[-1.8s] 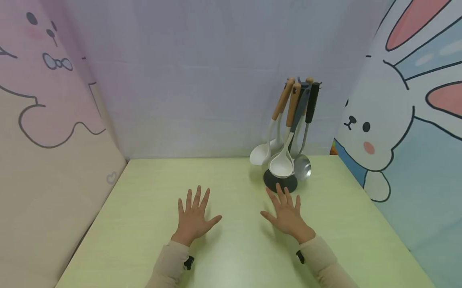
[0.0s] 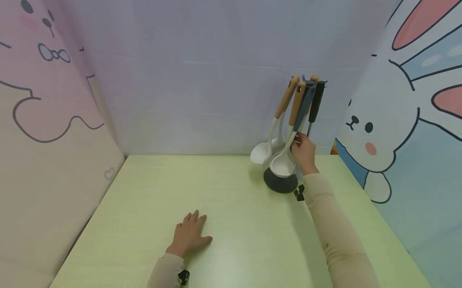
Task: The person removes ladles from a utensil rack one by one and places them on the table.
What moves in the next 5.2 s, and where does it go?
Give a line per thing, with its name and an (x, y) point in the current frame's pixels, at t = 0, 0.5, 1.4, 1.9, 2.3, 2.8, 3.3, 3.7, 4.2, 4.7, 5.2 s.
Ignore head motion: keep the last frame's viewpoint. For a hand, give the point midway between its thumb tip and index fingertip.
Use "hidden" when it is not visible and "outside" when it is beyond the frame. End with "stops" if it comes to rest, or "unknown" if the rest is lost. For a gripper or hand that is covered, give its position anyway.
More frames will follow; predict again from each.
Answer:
black utensil rack with hanging ladles: (293, 141) (293, 141) (293, 142) (299, 146) (301, 151) (310, 158) (314, 163) (320, 169) (325, 174) stops
white ladle with wooden handle: (289, 131) (289, 131) (290, 133) (296, 137) (299, 142) (308, 150) (312, 157) (319, 165) (325, 172) stops
white spouted ladle with wooden handle: (274, 123) (274, 123) (274, 125) (280, 129) (282, 132) (289, 141) (293, 147) (298, 154) (304, 160) stops
right hand: (295, 135) (294, 135) (293, 140) (299, 145) (300, 149) (309, 158) (313, 164) (319, 172) (324, 178) stops

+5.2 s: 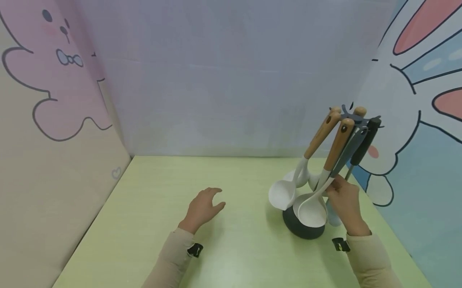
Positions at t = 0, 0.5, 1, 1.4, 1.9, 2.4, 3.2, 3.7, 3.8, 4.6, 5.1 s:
white ladle with wooden handle: (326, 174) (325, 174) (325, 174) (325, 174) (325, 173) (324, 173) (322, 176) (320, 181) (319, 184) (301, 199) (278, 187)
left hand: (222, 198) (268, 169) (311, 168) (329, 166) (334, 162) (331, 163) (328, 165) (325, 172) (324, 175) (309, 187) (283, 176)

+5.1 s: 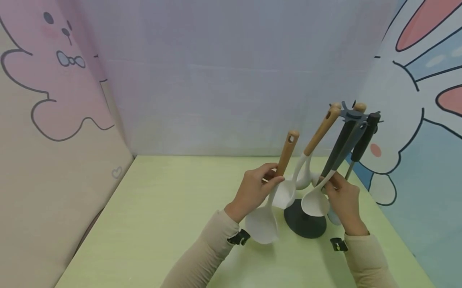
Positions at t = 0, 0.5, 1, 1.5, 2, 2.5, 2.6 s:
white ladle with wooden handle: (276, 185) (254, 178) (231, 174) (207, 172) (183, 176) (166, 182) (164, 183)
left hand: (282, 174) (259, 164) (235, 159) (211, 156) (186, 159) (168, 163) (166, 164)

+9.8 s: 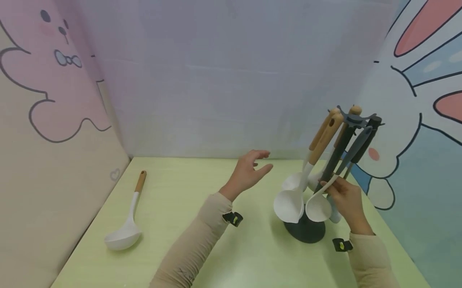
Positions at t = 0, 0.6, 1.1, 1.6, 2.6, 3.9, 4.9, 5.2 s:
white spouted ladle with wooden handle: (308, 168) (308, 168) (308, 170) (307, 170) (305, 168) (280, 156) (232, 144) (217, 147)
left hand: (270, 160) (305, 182) (304, 190) (303, 191) (297, 187) (275, 175) (230, 161) (217, 163)

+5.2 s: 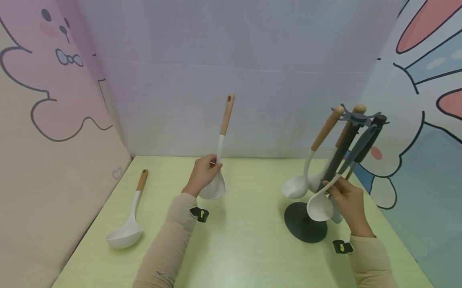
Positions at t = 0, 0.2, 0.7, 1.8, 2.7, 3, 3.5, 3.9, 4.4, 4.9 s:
white spouted ladle with wooden handle: (220, 146) (215, 147) (201, 157) (177, 182) (170, 194) (169, 195) stops
left hand: (221, 162) (215, 164) (198, 172) (173, 197) (165, 206) (164, 207) stops

